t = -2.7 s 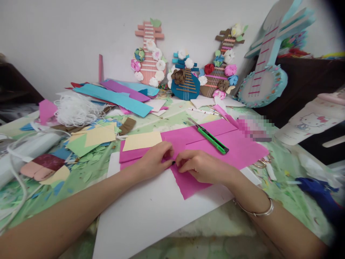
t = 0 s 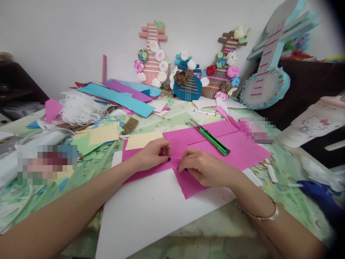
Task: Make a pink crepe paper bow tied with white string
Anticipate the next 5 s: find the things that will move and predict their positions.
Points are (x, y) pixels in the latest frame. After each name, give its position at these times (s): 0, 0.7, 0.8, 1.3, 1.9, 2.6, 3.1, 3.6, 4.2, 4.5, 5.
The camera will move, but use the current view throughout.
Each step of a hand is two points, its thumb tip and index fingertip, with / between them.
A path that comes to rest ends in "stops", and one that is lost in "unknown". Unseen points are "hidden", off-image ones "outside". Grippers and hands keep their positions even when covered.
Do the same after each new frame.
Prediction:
small pink paper piece: (176, 158) (175, 157) (175, 157) (177, 157) (177, 159) (192, 136) (173, 145) (180, 154) (179, 157) stops
left hand: (167, 158)/(168, 156) (166, 158)/(169, 157) (166, 158)/(168, 157) (164, 157)/(168, 157) (172, 156)/(171, 153) (166, 144)/(167, 132) (160, 142)/(168, 143) (170, 158)/(175, 162) (172, 163)/(177, 168) (174, 160)/(177, 162) (175, 160)/(175, 159)
right hand: (191, 168)/(179, 176) (185, 168)/(178, 176) (186, 169)/(180, 177) (190, 153)/(182, 154) (185, 147)/(180, 137) (207, 132)/(204, 121) (187, 155)/(180, 131) (190, 151)/(182, 155) (187, 157)/(183, 164) (185, 156)/(181, 162) (184, 156)/(180, 160)

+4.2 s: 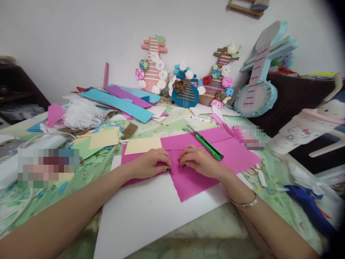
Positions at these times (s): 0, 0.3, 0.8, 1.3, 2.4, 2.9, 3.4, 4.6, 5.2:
left hand: (169, 167)/(174, 172) (171, 164)/(174, 167) (172, 165)/(172, 164) (172, 164)/(172, 163) (172, 165)/(174, 170) (173, 176)/(176, 179) (171, 177)/(176, 182) (170, 177)/(181, 171) (171, 180)/(181, 174)
right hand: (183, 162)/(179, 168) (182, 161)/(177, 166) (180, 161)/(176, 164) (180, 162)/(177, 164) (180, 162)/(173, 167) (181, 162)/(174, 167) (180, 161)/(174, 166) (180, 162)/(173, 160) (179, 162)/(172, 160)

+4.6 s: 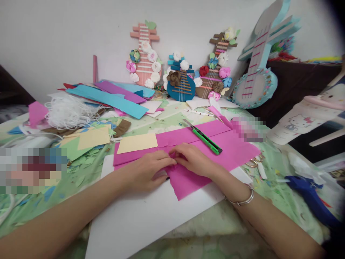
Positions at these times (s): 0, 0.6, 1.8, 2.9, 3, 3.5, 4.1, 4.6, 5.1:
left hand: (166, 175)/(177, 168) (167, 178)/(177, 171) (170, 184)/(177, 176) (168, 185)/(177, 175) (168, 184)/(177, 175) (164, 178)/(174, 176) (169, 166)/(170, 166) (168, 166)/(168, 167) (167, 166)/(167, 164)
right hand: (176, 158)/(169, 157) (176, 158)/(168, 156) (176, 157)/(170, 156) (187, 156)/(188, 155) (188, 154)/(188, 153) (178, 161)/(178, 157) (185, 164)/(175, 174) (184, 168)/(176, 177) (184, 170)/(174, 177)

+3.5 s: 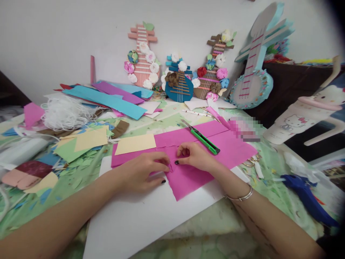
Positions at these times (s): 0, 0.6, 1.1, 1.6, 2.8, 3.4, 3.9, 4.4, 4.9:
left hand: (162, 178)/(172, 176) (167, 167)/(168, 166) (166, 166)/(166, 167) (165, 166)/(165, 165) (149, 162)/(160, 160) (167, 170)/(177, 167) (164, 164)/(173, 165) (167, 169)/(176, 169) (169, 171)/(177, 169)
right hand: (176, 162)/(177, 158) (183, 165)/(173, 174) (183, 168)/(175, 177) (182, 170)/(172, 178) (182, 169)/(173, 179) (182, 158)/(178, 157) (183, 157)/(180, 159) (183, 157)/(181, 158) (178, 159)/(180, 155)

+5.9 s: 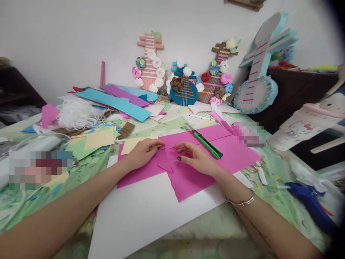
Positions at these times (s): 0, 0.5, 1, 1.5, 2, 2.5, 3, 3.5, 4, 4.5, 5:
small pink paper piece: (169, 159) (170, 148) (171, 150) (176, 148) (176, 155) stops
left hand: (159, 146)/(165, 144) (160, 142)/(162, 135) (161, 146)/(163, 144) (162, 149)/(164, 153) (164, 159)/(165, 162) (167, 165)/(168, 166) (166, 161)/(165, 163) (165, 161)/(164, 164) (164, 162)/(168, 162) (166, 164)/(175, 166) (168, 165)/(173, 168)
right hand: (179, 158)/(175, 149) (187, 155)/(178, 137) (176, 162)/(175, 159) (190, 152)/(183, 147) (193, 157)/(185, 154) (192, 163)/(186, 167) (189, 162)/(189, 166) (187, 160)/(191, 163) (187, 160)/(186, 161) (186, 161)/(174, 166) (189, 161)/(184, 170)

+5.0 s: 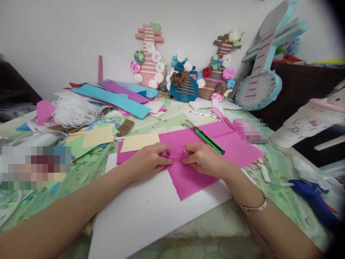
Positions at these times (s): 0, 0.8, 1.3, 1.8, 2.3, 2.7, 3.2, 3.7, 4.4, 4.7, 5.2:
small pink paper piece: (177, 154) (177, 154) (178, 154) (172, 165) (180, 149) (169, 148) (173, 153) stops
left hand: (169, 163)/(175, 166) (160, 161)/(163, 170) (158, 160)/(160, 168) (154, 159)/(167, 151) (161, 143)/(160, 139) (162, 148)/(163, 147) (161, 154)/(165, 157) (161, 157)/(164, 159) (162, 156)/(162, 158) stops
right hand: (191, 159)/(185, 168) (201, 159)/(195, 169) (201, 152)/(191, 157) (173, 158)/(167, 147) (187, 143)/(181, 139) (182, 156)/(174, 145) (184, 160)/(180, 154) (186, 156)/(183, 157) stops

